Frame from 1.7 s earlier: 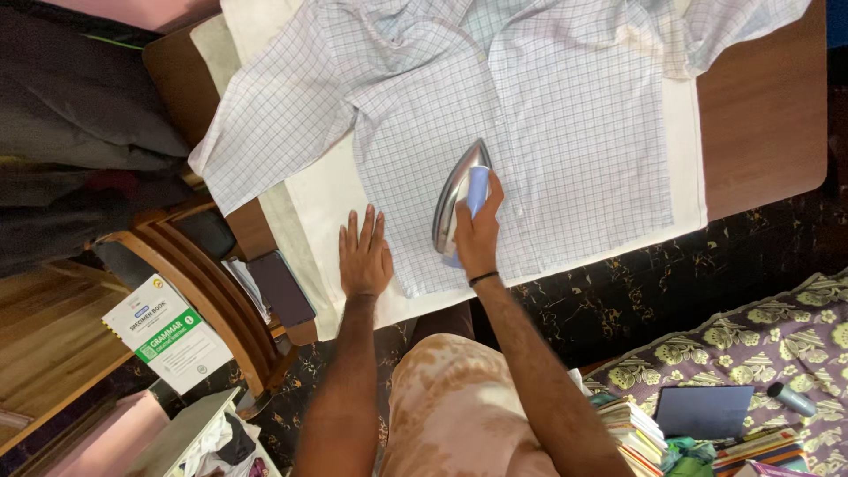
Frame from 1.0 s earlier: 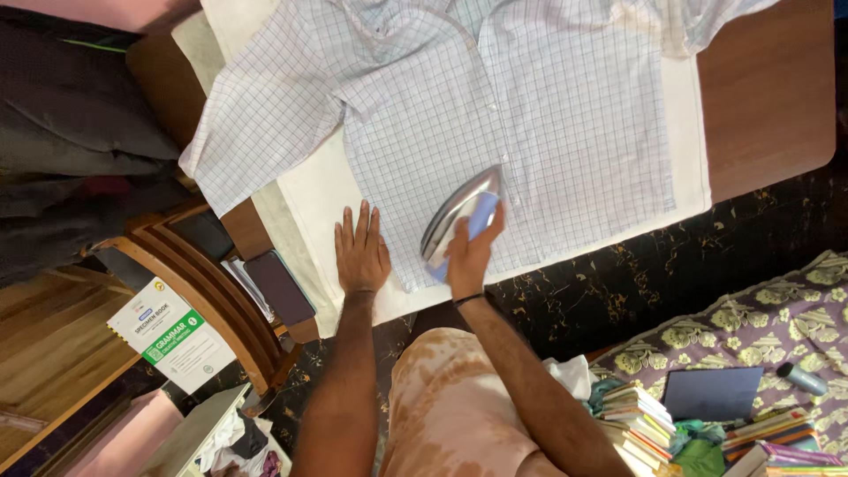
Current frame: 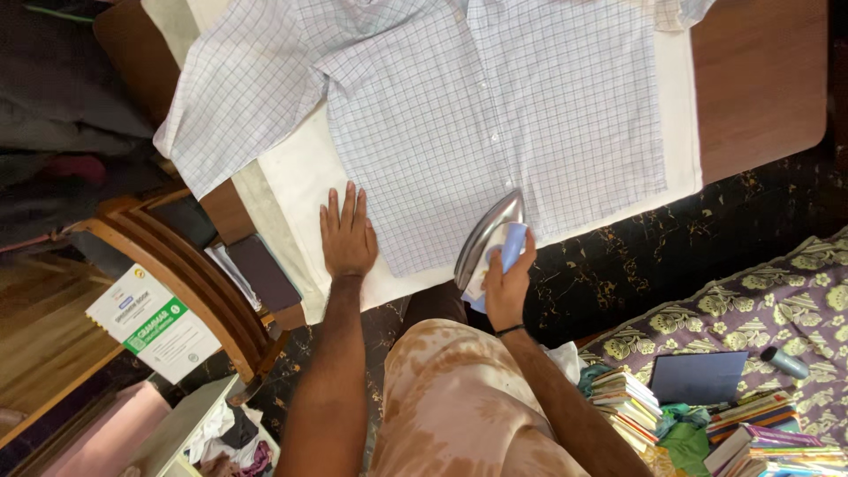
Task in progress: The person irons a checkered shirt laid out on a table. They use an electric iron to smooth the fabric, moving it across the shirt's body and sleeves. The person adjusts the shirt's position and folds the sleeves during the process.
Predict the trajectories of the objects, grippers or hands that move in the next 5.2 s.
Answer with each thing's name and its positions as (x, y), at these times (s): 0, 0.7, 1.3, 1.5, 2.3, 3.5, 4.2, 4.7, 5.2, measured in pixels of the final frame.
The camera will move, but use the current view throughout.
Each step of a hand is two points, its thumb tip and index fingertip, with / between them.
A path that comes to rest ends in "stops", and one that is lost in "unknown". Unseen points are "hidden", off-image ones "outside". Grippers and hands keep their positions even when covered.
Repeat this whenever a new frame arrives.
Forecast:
electric iron with blue and white handle: (492, 248) (484, 247) (418, 193) (406, 179) (447, 116) (407, 225) (484, 224) (516, 244) (546, 231)
left hand: (366, 220)/(361, 190) (365, 219)/(361, 190) (370, 219)/(354, 188) (370, 219)/(356, 188) (369, 218)/(354, 188) (369, 216)/(354, 185) (385, 215)/(351, 183) stops
right hand: (495, 253)/(528, 232) (488, 249)/(522, 228) (416, 198)/(423, 156) (399, 190)/(399, 147) (452, 116)/(469, 73) (394, 238)/(396, 199) (478, 244)/(485, 207) (520, 255)/(541, 225) (556, 232)/(575, 203)

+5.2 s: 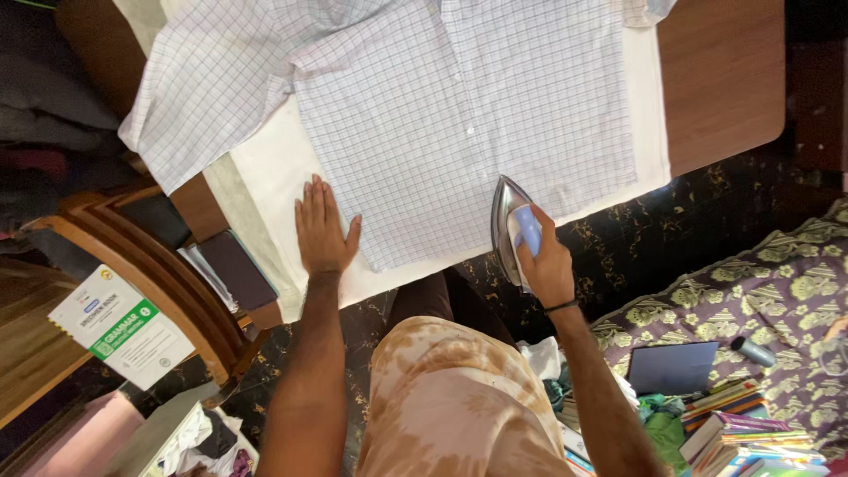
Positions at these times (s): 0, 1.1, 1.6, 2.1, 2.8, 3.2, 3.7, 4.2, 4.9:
electric iron with blue and white handle: (515, 231) (539, 145) (513, 159) (535, 160) (596, 113) (528, 77) (546, 243) (459, 201) (424, 136)
right hand: (524, 231)/(542, 202) (547, 148)/(555, 108) (523, 153)/(533, 115) (552, 151)/(561, 114) (599, 111)/(621, 72) (537, 80)/(549, 29) (551, 253)/(560, 219) (460, 210)/(470, 170) (426, 130)/(443, 88)

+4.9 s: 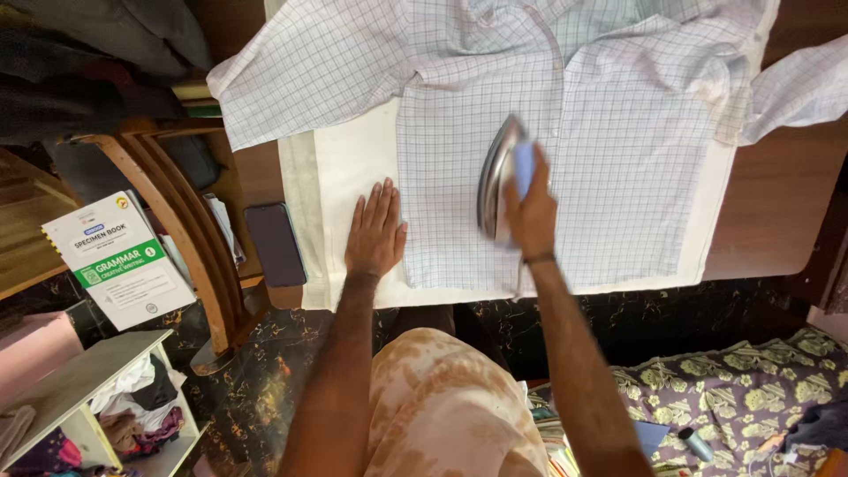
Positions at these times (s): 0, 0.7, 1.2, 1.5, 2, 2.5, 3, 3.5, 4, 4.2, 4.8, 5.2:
electric iron with blue and white handle: (507, 179) (433, 195) (472, 267) (477, 281) (539, 352) (834, 407) (840, 238) outside (831, 213) stops
light blue checkered shirt: (554, 138) (554, 138) (554, 138) (554, 138) (554, 138) (554, 138) (554, 138) (554, 138) (554, 138) (542, 149) (526, 166) (514, 219)
left hand: (405, 223)/(394, 189) (398, 223)/(392, 189) (404, 224)/(391, 186) (408, 223)/(391, 184) (431, 236)/(412, 180) (442, 243)/(425, 183) (464, 280)/(420, 246) (450, 270)/(405, 251) (427, 260)/(405, 261) (423, 261)/(412, 258) (412, 301)/(407, 296) (412, 350)/(404, 344)
right hand: (512, 174)/(541, 142) (432, 182)/(445, 146) (463, 273)/(482, 247) (472, 280)/(499, 255) (536, 354)/(555, 341) (784, 390)/(825, 396) (793, 240)/(828, 231) (797, 222)/(837, 219) (653, 267)/(673, 262) (647, 262)/(648, 261) (639, 300)/(638, 298) (620, 343)/(619, 340)

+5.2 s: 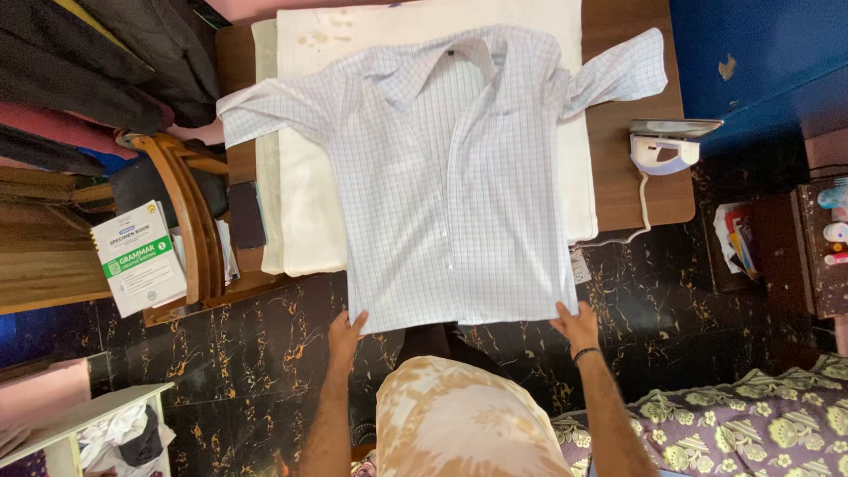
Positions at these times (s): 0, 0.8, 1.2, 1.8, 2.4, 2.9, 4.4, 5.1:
light blue checkered shirt: (444, 193) (451, 191) (452, 175) (455, 172) (448, 144) (452, 151) (446, 163) (445, 162)
left hand: (366, 312)/(362, 313) (424, 112)/(406, 95) (421, 84)/(412, 72) (423, 23)/(419, 11) (440, 23)/(427, 23) (465, 44)/(459, 43) (456, 91)/(448, 82) (432, 96)/(417, 70)
right hand: (557, 301)/(561, 303) (455, 220)/(460, 211) (439, 197)/(448, 199) (448, 202)/(460, 205) (458, 182)/(468, 193) (455, 189)/(470, 190) (443, 188)/(451, 191) (440, 196)/(450, 199)

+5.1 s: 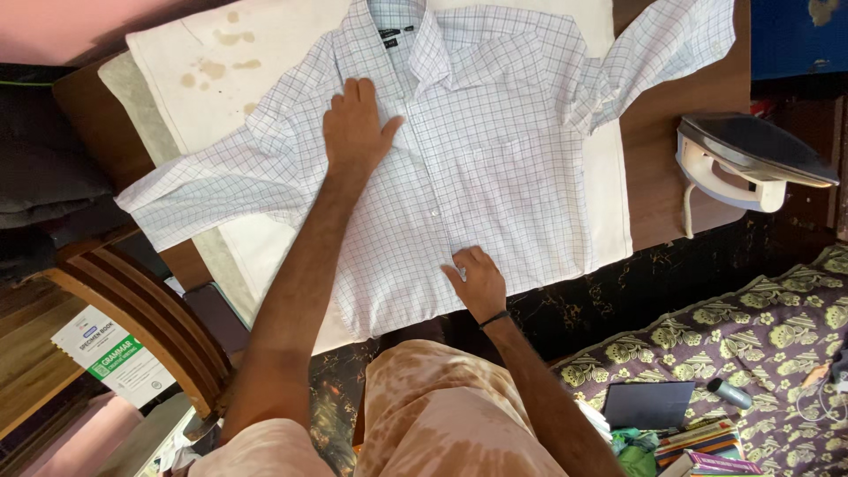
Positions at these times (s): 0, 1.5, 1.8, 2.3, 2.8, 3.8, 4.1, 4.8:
light blue checkered shirt: (436, 205) (435, 191) (436, 192) (437, 197) (441, 190) (452, 190) stops
left hand: (399, 121)/(368, 90) (359, 17)/(328, 1) (383, 93)/(356, 58) (353, 260)/(321, 243) (355, 313)/(354, 315) (389, 312)/(368, 292) (409, 295)/(376, 269) (416, 122)/(375, 77)
right hand: (443, 268)/(456, 267) (460, 260)/(474, 267) (457, 272)/(476, 266) (466, 289)/(484, 284) (466, 298)/(488, 297) (576, 251)/(606, 237) (611, 237)/(627, 225) (478, 107)/(505, 52)

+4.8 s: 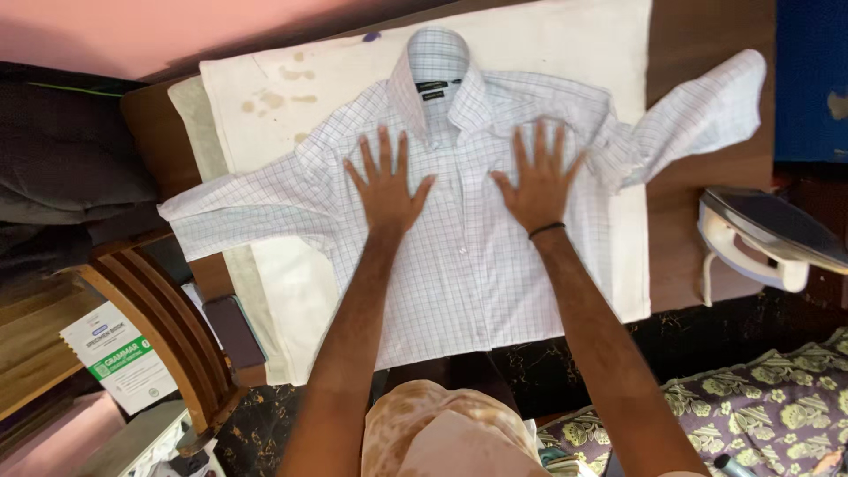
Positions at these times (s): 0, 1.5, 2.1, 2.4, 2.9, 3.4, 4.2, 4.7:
electric iron with blue and white handle: (768, 236) (768, 236) (768, 236) (768, 236) (768, 236) (768, 236) (564, 314) (526, 254)
light blue checkered shirt: (461, 241) (449, 221) (452, 229) stops
left hand: (434, 176)/(402, 133) (437, 110)/(424, 103) (479, 129)/(438, 102) (589, 249)/(595, 196) (546, 264)/(539, 216) (505, 263)/(496, 222) (414, 254)/(390, 219) (414, 256)/(390, 222)
right hand: (492, 170)/(522, 125) (499, 118)/(503, 89) (589, 276)/(616, 252) (625, 288)/(652, 274) (556, 270)/(585, 243) (699, 266)/(741, 259) (574, 319)/(587, 291) (533, 255)/(547, 230)

